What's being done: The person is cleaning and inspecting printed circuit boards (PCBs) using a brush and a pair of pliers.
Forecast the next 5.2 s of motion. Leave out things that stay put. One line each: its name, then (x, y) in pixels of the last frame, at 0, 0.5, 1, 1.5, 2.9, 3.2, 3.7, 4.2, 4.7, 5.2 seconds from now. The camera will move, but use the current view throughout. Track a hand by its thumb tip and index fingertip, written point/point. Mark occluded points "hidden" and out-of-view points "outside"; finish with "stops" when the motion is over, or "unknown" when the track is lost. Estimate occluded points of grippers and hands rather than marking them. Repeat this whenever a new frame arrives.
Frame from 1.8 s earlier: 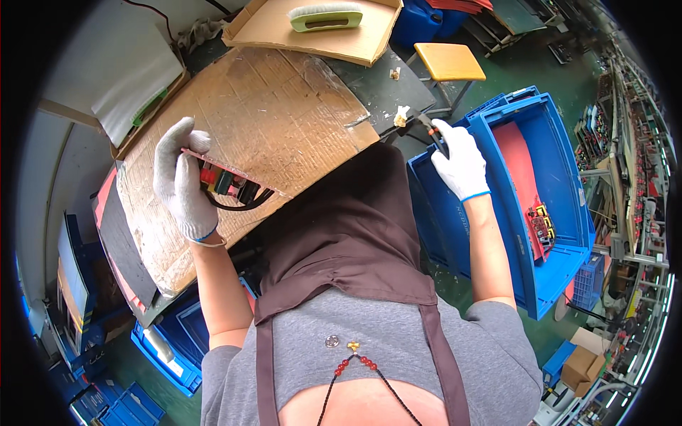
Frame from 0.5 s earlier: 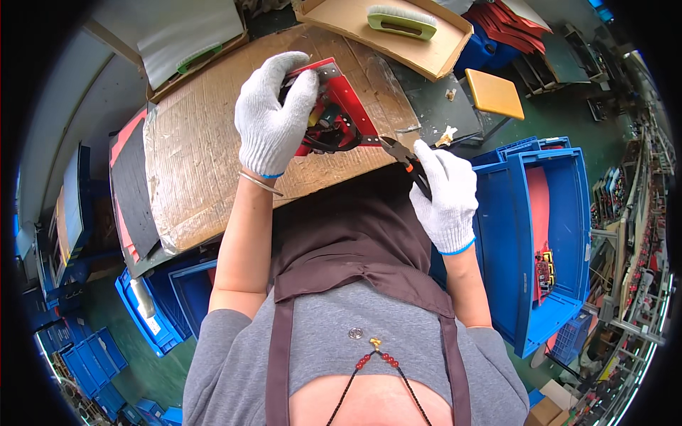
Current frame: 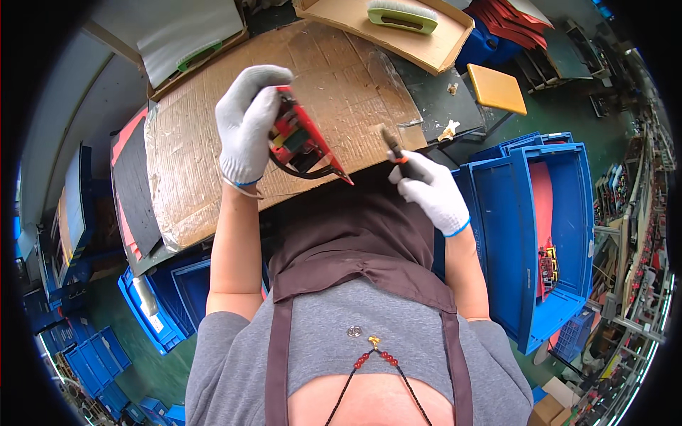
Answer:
red circuit board with black wires: (304, 136) (224, 141) (220, 145) (227, 168) (327, 146) stops
cutting pliers with black and orange handles: (397, 154) (456, 157) (456, 159) (465, 150) (353, 141) (353, 140) (354, 140) (356, 140) (354, 142) (465, 154)
left hand: (265, 93)/(283, 78) (151, 143)/(177, 103) (144, 146)/(173, 117) (166, 174)/(174, 161) (254, 125)/(288, 114) (253, 125)/(288, 114) (256, 124)/(290, 114) (257, 123)/(290, 114) (256, 124)/(289, 114) (247, 127)/(280, 116)
right hand: (402, 186)/(390, 158) (460, 177)/(465, 148) (458, 183)/(459, 148) (460, 173)/(469, 145) (375, 157)/(353, 126) (377, 157)/(354, 126) (379, 156)/(355, 124) (379, 158)/(355, 128) (377, 159)/(353, 132) (467, 176)/(469, 147)

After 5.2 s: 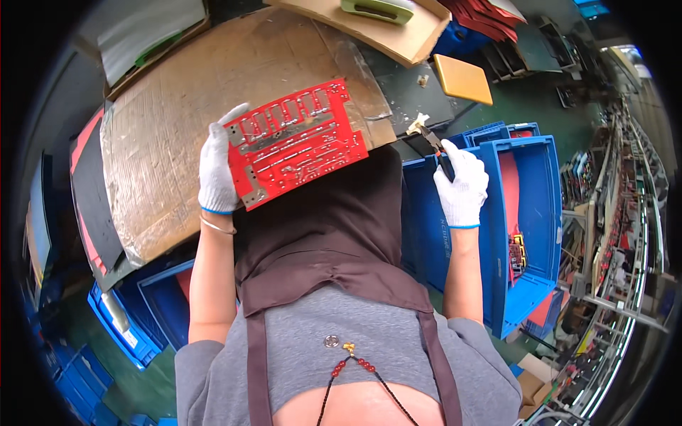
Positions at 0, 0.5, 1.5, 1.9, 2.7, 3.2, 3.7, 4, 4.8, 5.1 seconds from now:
cutting pliers with black and orange handles: (438, 149) (441, 148) (352, 129) (353, 126) (352, 125) (354, 126) (353, 125) (350, 128) (436, 148) (442, 143)
left hand: (209, 124)/(244, 110) (216, 122)/(250, 109) (218, 122)/(250, 109) (220, 122)/(251, 110) (221, 121)/(252, 109) (221, 122)/(251, 110) (223, 122)/(251, 110) (223, 123)/(251, 110) (211, 122)/(244, 109) (210, 123)/(242, 111)
right hand: (439, 170)/(443, 142) (447, 167)/(450, 140) (371, 151)/(359, 113) (370, 145)/(356, 112) (374, 143)/(357, 112) (374, 145)/(358, 115) (372, 144)/(355, 113) (370, 145)/(356, 117) (439, 168)/(445, 142) (445, 164)/(454, 138)

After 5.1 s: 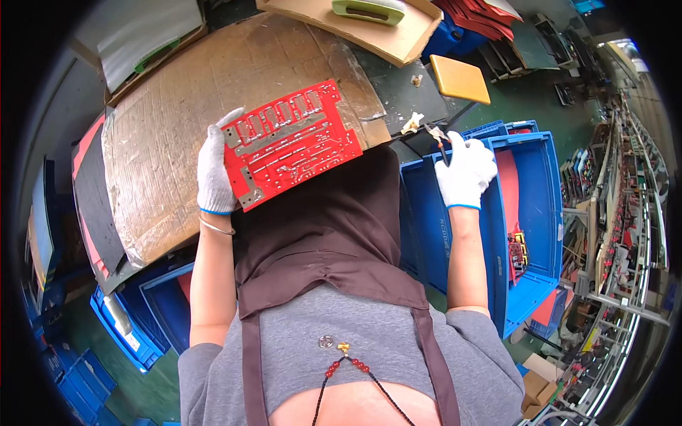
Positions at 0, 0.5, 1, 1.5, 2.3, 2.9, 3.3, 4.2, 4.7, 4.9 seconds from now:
cutting pliers with black and orange handles: (439, 142) (413, 150) (341, 137) (356, 132) (415, 158) (294, 133) (299, 129) (365, 110) (402, 128) (378, 122)
right hand: (442, 162)/(450, 136) (410, 170)/(413, 136) (354, 157)/(350, 121) (362, 153)/(367, 118) (419, 180)/(419, 146) (316, 144)/(292, 111) (317, 141)/(299, 116) (363, 128)/(366, 98) (394, 148)/(404, 116) (383, 141)/(385, 109)

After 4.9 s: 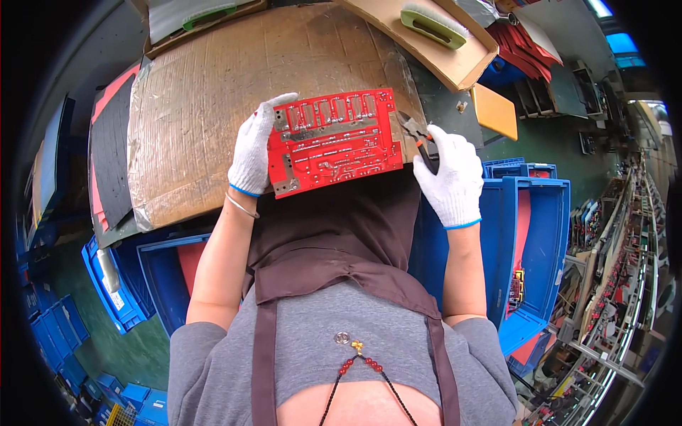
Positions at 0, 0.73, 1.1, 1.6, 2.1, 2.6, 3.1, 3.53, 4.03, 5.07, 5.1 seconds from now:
cutting pliers with black and orange handles: (420, 140) (417, 138) (418, 137) (388, 141) (340, 138) (373, 100) (401, 125) (376, 189) (367, 183) (420, 166) (420, 167)
right hand: (421, 159)/(430, 129) (413, 159)/(425, 134) (414, 159)/(427, 131) (393, 164)/(395, 127) (358, 157)/(348, 119) (364, 126)/(370, 95) (397, 146)/(402, 120) (387, 213)/(385, 174) (387, 203)/(375, 169) (434, 185)/(430, 151) (435, 184)/(428, 150)

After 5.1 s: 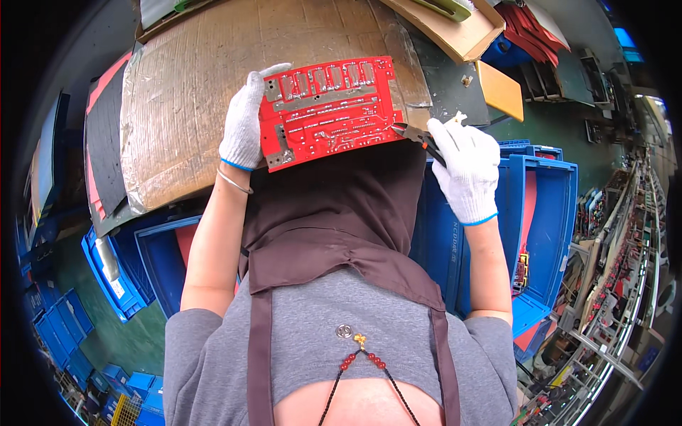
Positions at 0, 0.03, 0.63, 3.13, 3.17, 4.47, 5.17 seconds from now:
cutting pliers with black and orange handles: (423, 140) (423, 140) (456, 148) (361, 144) (361, 144) (417, 142) (429, 134)
right hand: (438, 160)/(433, 124) (439, 158)/(432, 122) (446, 162)/(456, 143) (361, 172)/(367, 135) (364, 172)/(370, 135) (407, 162)/(421, 133) (416, 145)/(434, 128)

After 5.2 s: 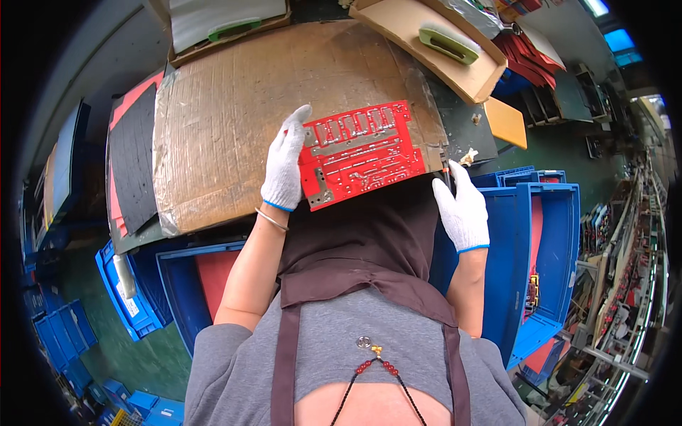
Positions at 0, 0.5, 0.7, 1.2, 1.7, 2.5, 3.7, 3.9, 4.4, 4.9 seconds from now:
red circuit board with black wires: (360, 154) (363, 155) (360, 154) (363, 154) (363, 156) (359, 158) (209, 66) stops
cutting pliers with black and orange handles: (445, 170) (443, 160) (441, 158) (438, 153) (350, 154) (347, 156) (546, 275) (546, 295) (544, 290) (578, 296)
red circuit board with yellow components: (532, 292) (532, 292) (532, 292) (532, 292) (532, 292) (532, 292) (532, 292) (532, 292) (528, 288) (567, 286)
left hand: (293, 124)/(305, 111) (283, 123)/(305, 109) (275, 124)/(305, 109) (285, 125)/(308, 110) (292, 133)/(310, 110) (272, 136)/(312, 114) (150, 72)/(132, 66) (149, 68)/(128, 72) (121, 68)/(143, 71) (198, 65)/(218, 71)
right hand: (435, 181)/(450, 164) (430, 172)/(447, 151) (430, 169)/(446, 149) (426, 171)/(440, 144) (356, 179)/(359, 137) (353, 178)/(356, 137) (535, 278)/(542, 277) (538, 297)/(543, 299) (538, 289)/(539, 291) (573, 296)/(583, 293)

